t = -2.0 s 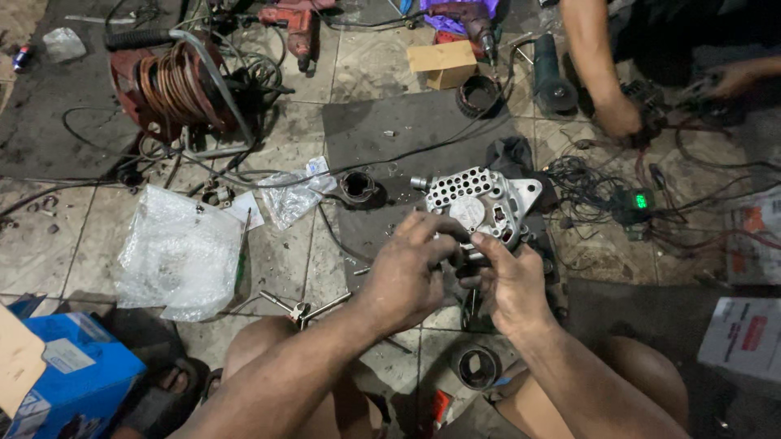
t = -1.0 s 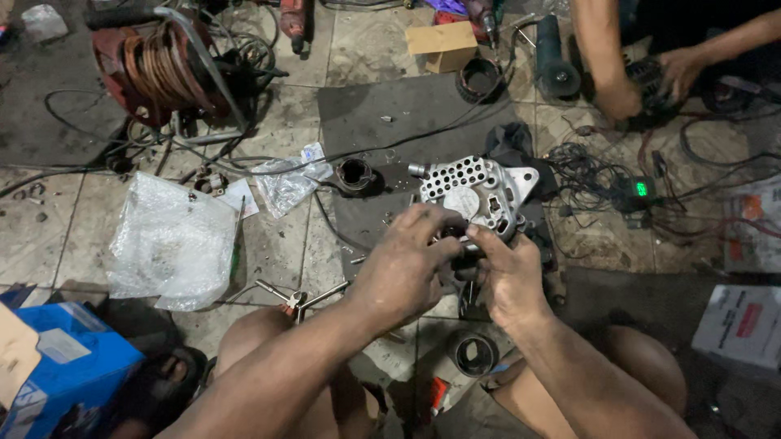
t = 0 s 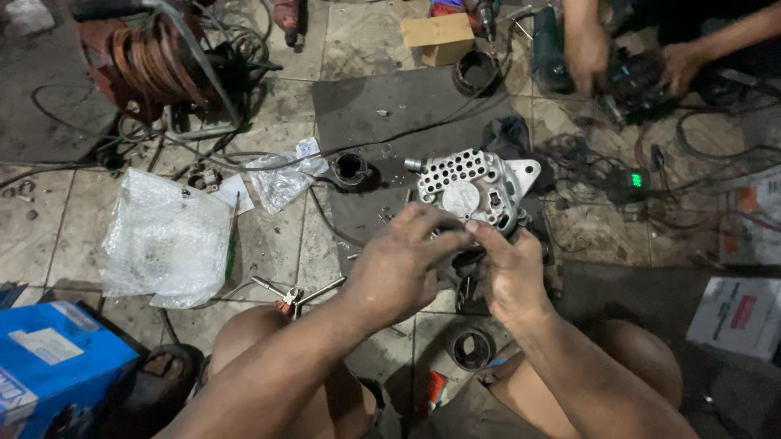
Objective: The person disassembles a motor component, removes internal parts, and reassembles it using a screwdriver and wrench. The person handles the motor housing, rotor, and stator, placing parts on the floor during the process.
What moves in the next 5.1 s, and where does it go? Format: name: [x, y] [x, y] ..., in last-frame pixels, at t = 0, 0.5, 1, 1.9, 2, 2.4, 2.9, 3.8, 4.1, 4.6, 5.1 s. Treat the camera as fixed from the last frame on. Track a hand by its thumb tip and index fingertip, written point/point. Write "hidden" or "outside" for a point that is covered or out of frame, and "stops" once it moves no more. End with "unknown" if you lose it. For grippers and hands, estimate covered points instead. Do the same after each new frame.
silver alternator housing: [472, 195] [472, 196] [473, 196] [474, 200] [470, 202] [472, 209] [482, 209] [479, 196] [494, 188] [497, 187] [454, 202]
large Y-shaped socket wrench: [297, 304] [297, 304] [297, 304] [297, 304] [297, 304] [297, 304] [300, 306] [232, 179] [344, 254] [353, 253] [385, 229]
left hand: [441, 264]/[457, 236] [443, 250]/[439, 229] [443, 253]/[441, 225] [443, 259]/[441, 236] [438, 265]/[444, 243] [347, 223]/[348, 195] [311, 329]/[309, 321] [256, 205]/[239, 183] [356, 252]/[346, 227] [353, 257]/[349, 239] [381, 239]/[398, 223]
right hand: [474, 225]/[471, 220] [474, 227]/[472, 218] [475, 227]/[473, 217] [478, 233]/[477, 223] [477, 235]/[475, 226] [481, 244]/[477, 230] [486, 242]/[481, 233] [471, 230]/[477, 208] [479, 224]/[490, 207] [477, 229]/[489, 211] [459, 226]/[460, 221]

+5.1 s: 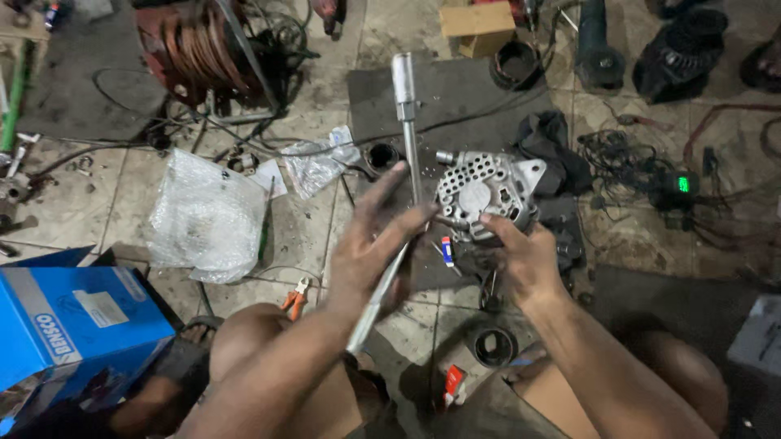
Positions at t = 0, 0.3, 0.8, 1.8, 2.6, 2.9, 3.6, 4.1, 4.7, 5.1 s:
silver alternator housing: [486, 195] [485, 209] [514, 192] [535, 172] [529, 172] [524, 176] [498, 206] [450, 267] [470, 289] [470, 302]
large Y-shaped socket wrench: [416, 217] [415, 198] [396, 239] [399, 244] [402, 253] [406, 259] [348, 212] [376, 216] [422, 220] [428, 227]
left hand: [412, 226]/[430, 212] [397, 200]/[409, 186] [384, 219]/[385, 209] [404, 235]/[405, 254] [420, 241]/[420, 249] [425, 251]/[425, 255] [363, 206]/[365, 214] [393, 212]/[402, 206] [440, 213]/[456, 219] [449, 219]/[464, 228]
right hand: [490, 220]/[490, 215] [487, 231]/[483, 226] [496, 227]/[505, 213] [511, 213]/[563, 198] [508, 209]/[537, 191] [512, 214]/[531, 198] [507, 237]/[526, 236] [495, 280]/[510, 305] [493, 351]/[494, 347] [479, 364]/[475, 363]

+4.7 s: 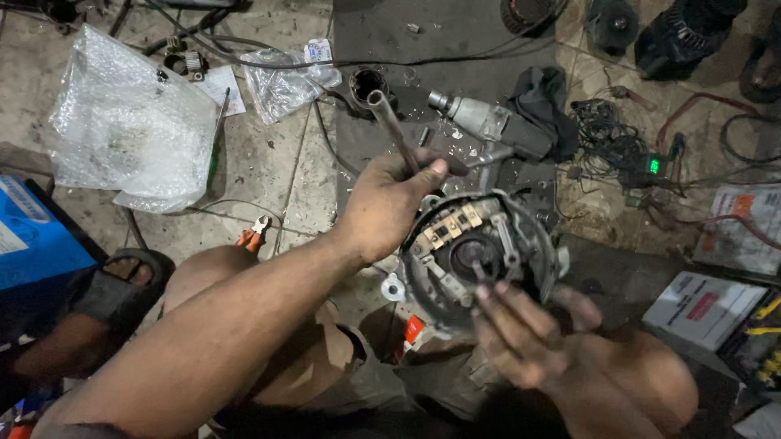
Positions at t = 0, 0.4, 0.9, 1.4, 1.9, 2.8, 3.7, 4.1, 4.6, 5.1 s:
silver alternator housing: [476, 260] [471, 273] [467, 268] [436, 226] [394, 200] [395, 219] stops
large Y-shaped socket wrench: [421, 171] [427, 180] [425, 185] [392, 122] [288, 47] [301, 93] [306, 120] [297, 155] [284, 212] [311, 210]
left hand: [443, 165]/[456, 174] [452, 174]/[465, 186] [450, 175]/[458, 193] [405, 129]/[397, 118] [314, 52]/[297, 47] [319, 99]/[316, 94] [334, 119]/[313, 127] [323, 161]/[299, 166] [303, 207]/[298, 206] [338, 215]/[328, 208]
right hand: [479, 321]/[481, 316] [460, 330]/[456, 330] [461, 332]/[454, 329] [433, 267]/[437, 244] [389, 228]/[385, 209] [531, 170]/[541, 139] [514, 163]/[524, 129] [579, 175]/[591, 165] [575, 182]/[589, 169] [553, 184]/[568, 167]

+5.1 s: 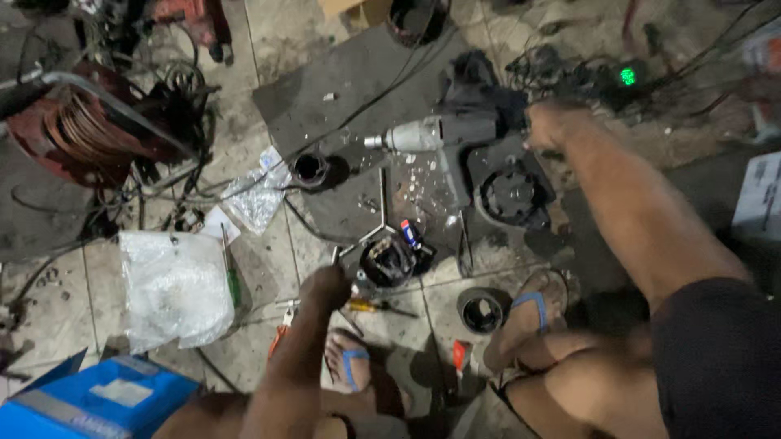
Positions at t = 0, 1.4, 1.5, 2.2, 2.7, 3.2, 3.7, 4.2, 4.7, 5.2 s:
large Y-shaped socket wrench: [330, 283] [319, 300] stops
copper-wound stator ring: [416, 19] [416, 19] [416, 19] [416, 19] [416, 19] [423, 24] outside [377, 115] [381, 198] [356, 220]
left hand: [349, 278]/[341, 275] [399, 360]/[395, 352] [410, 375]/[410, 368] [387, 362]/[387, 355] [413, 357]/[401, 327] [392, 324]/[382, 300] [376, 295]/[366, 274] [337, 192]/[281, 135] [369, 231]/[346, 179] [340, 219]/[347, 223]
right hand: [527, 150]/[535, 124] [552, 166]/[571, 151] [541, 170]/[559, 153] [493, 211]/[526, 178] [424, 102]/[441, 72] [415, 65]/[419, 30] [369, 14]/outside [426, 47]/[406, 65] [421, 181]/[419, 115] [392, 263]/[370, 205]

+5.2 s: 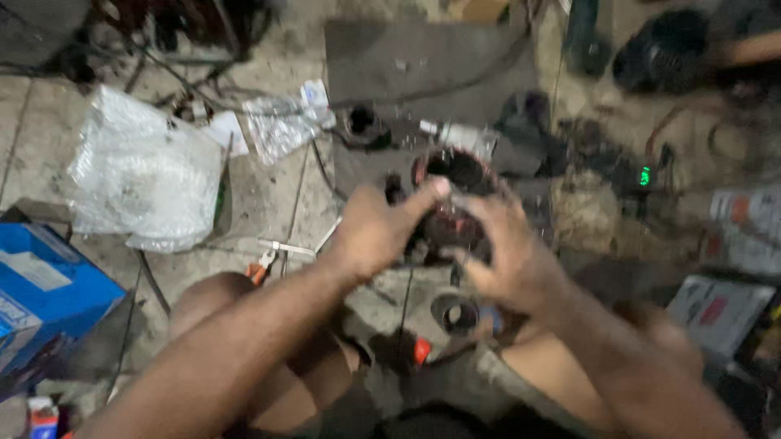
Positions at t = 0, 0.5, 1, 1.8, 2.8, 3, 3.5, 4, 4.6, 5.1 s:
silver alternator housing: hidden hidden [405, 243] [394, 250] [394, 248] [394, 246] [383, 239] [385, 247] stops
copper-wound stator ring: [451, 201] [439, 182] [361, 226] [390, 248] [391, 247] [391, 245] [369, 235] [378, 248] [382, 247] [386, 252]
left hand: [444, 194]/[422, 198] [462, 254]/[430, 198] [318, 264]/[326, 249] [388, 278]/[383, 265] [392, 280]/[384, 262] [391, 279]/[383, 259] [380, 282]/[361, 257] [383, 300]/[366, 274] [384, 300]/[369, 273] [388, 303]/[373, 277]
right hand: [456, 253]/[469, 193] [512, 187]/[494, 165] [408, 253]/[425, 238] [435, 225]/[423, 227] [428, 225]/[411, 237] [428, 225]/[416, 230] [402, 229]/[413, 206] [389, 239]/[396, 226] [391, 235]/[398, 220] [374, 248]/[377, 231]

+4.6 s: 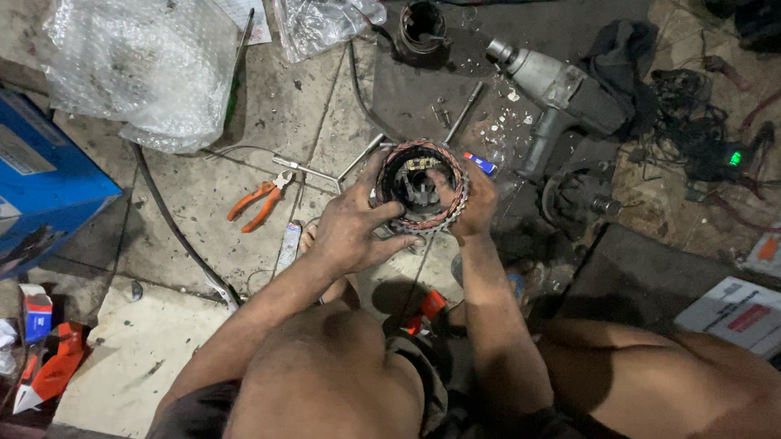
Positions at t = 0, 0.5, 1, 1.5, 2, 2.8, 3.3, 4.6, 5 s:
copper-wound stator ring: [422, 187] [425, 193] [420, 187] [425, 189] [421, 190] [426, 188] [352, 179] [347, 189] [347, 191]
left hand: [412, 246]/[400, 213] [415, 251]/[402, 218] [416, 234]/[405, 208] [420, 226]/[410, 204] [417, 228]/[411, 203] [416, 226]/[413, 201] [373, 213]/[354, 198] [364, 219]/[351, 208] [363, 219]/[346, 209]
right hand: [431, 173]/[442, 156] [407, 184]/[413, 165] [479, 171]/[484, 157] [447, 187]/[457, 171] [430, 227]/[459, 189] [413, 211]/[449, 175] [441, 174]/[456, 164] [546, 84]/[531, 93] [564, 80]/[548, 90]

